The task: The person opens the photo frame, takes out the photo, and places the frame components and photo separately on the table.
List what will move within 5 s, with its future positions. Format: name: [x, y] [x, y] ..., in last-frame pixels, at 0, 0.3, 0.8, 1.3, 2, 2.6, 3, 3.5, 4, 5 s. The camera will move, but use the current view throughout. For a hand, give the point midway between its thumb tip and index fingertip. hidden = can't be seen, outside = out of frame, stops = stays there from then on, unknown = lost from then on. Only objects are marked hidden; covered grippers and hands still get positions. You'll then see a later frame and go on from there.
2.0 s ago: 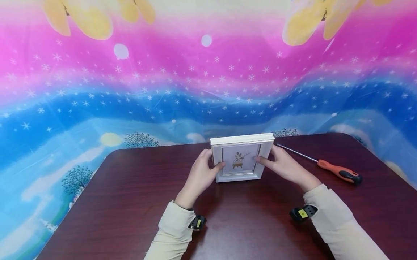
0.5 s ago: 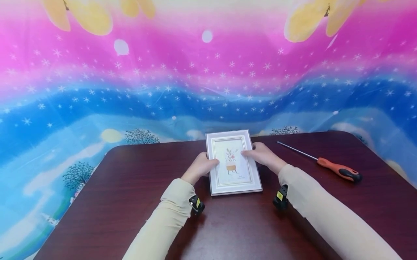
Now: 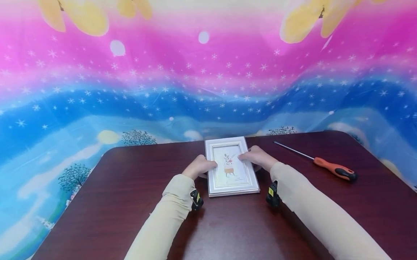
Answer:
white picture frame: [231, 166] [231, 167] [231, 166] [230, 166] [229, 166] [227, 164] [224, 167] [214, 170] [186, 165] [145, 170]
left hand: [216, 167] [216, 166] [215, 166] [213, 164] [212, 166] [210, 163] [205, 165] [195, 168] [168, 167] [127, 174]

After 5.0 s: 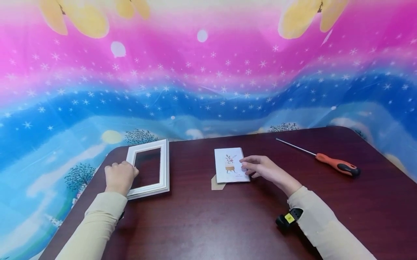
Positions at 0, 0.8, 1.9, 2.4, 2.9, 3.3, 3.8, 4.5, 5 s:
white picture frame: [147, 168] [136, 170] [137, 174] stops
left hand: [130, 173] [120, 179] [121, 181] [129, 172] [154, 162] [179, 164] [198, 170] stops
right hand: [244, 163] [244, 164] [244, 163] [243, 163] [237, 163] [233, 164] [232, 173] [234, 177] [235, 175]

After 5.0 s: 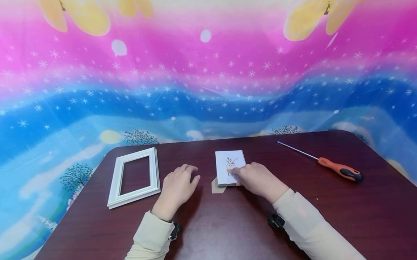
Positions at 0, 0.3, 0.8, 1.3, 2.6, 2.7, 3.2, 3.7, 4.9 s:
photo of a potted plant: [231, 168] [231, 168] [231, 168] [231, 168] [231, 168] [231, 168] [231, 168] [230, 168] [233, 201]
clear cover sheet: [231, 167] [231, 165] [231, 165] [232, 165] [264, 165] stops
right hand: [236, 178] [235, 178] [236, 179] [236, 178] [273, 179] [273, 179] [265, 180] [243, 181] [253, 221]

